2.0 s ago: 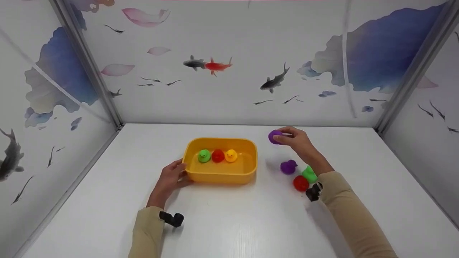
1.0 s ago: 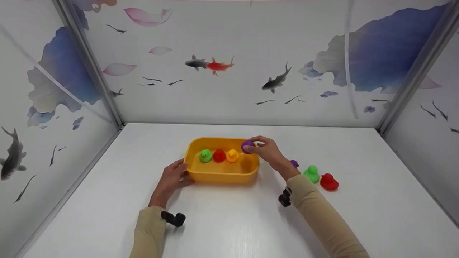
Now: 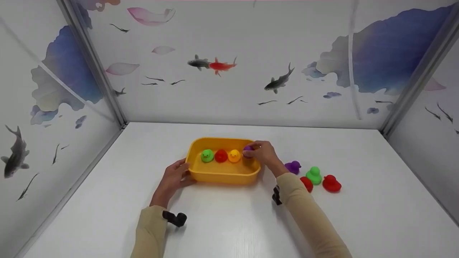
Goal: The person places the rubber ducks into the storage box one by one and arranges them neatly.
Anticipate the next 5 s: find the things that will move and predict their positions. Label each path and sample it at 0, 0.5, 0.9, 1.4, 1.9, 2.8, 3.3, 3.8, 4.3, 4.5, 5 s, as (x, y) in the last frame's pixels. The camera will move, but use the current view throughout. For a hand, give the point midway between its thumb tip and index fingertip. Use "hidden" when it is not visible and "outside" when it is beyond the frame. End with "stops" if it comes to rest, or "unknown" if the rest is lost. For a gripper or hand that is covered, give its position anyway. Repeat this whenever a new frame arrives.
red rubber duck: (331, 184) (331, 184) (331, 184) (331, 184) (331, 184) (331, 184) (331, 184) (332, 183) (331, 178) (331, 175) (320, 165)
right hand: (248, 151) (247, 154) (248, 153) (257, 146) (282, 149) (331, 163) (330, 175) (330, 179) (329, 177) (329, 173) (320, 163)

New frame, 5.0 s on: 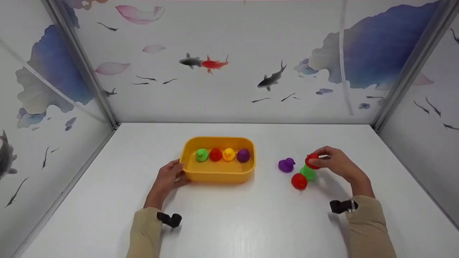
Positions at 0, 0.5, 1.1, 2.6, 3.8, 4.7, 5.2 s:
red rubber duck: (313, 161) (302, 157) (292, 155) (252, 153) (216, 154) (202, 162) (200, 165)
right hand: (313, 159) (303, 155) (294, 153) (254, 152) (220, 151) (205, 160) (203, 163)

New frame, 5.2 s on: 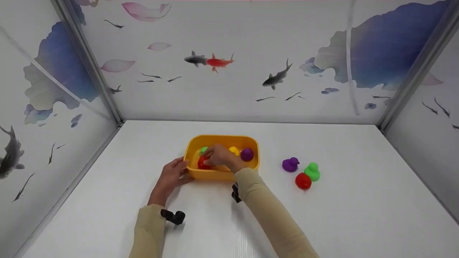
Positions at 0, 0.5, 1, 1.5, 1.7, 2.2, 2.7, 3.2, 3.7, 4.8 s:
right hand: (207, 161) (206, 162) (210, 159) (218, 158) (228, 159) (260, 150) (300, 142) (306, 151) (299, 157) (296, 161)

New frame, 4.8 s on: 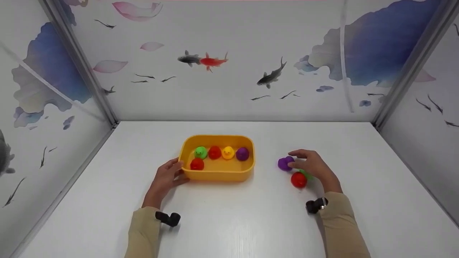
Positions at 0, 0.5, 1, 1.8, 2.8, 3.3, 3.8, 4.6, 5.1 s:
purple rubber duck: (285, 163) (286, 164) (286, 154) (280, 150) (256, 150) (240, 146) (226, 150) (214, 156) (211, 160)
right hand: (291, 160) (290, 161) (291, 154) (282, 148) (256, 150) (240, 144) (225, 149) (215, 154) (212, 160)

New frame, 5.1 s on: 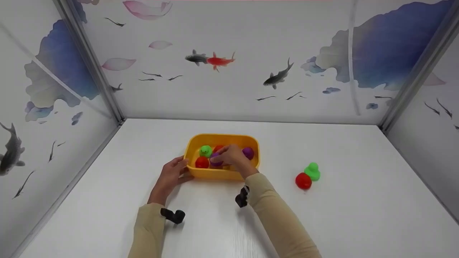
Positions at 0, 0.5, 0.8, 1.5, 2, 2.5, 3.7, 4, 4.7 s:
right hand: (217, 159) (218, 162) (218, 161) (233, 159) (262, 152) (297, 140) (316, 162) (316, 165) (312, 168)

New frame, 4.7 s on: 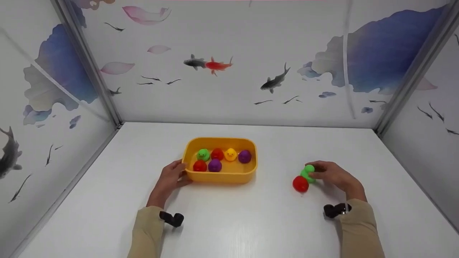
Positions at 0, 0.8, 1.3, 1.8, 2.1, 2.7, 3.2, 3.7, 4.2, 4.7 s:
green rubber duck: (308, 173) (308, 162) (303, 161) (306, 154) (303, 153) (295, 152) (286, 153) (272, 154) (255, 153) (245, 151)
right hand: (309, 171) (309, 160) (304, 158) (307, 150) (305, 150) (297, 150) (286, 152) (271, 152) (257, 153) (246, 151)

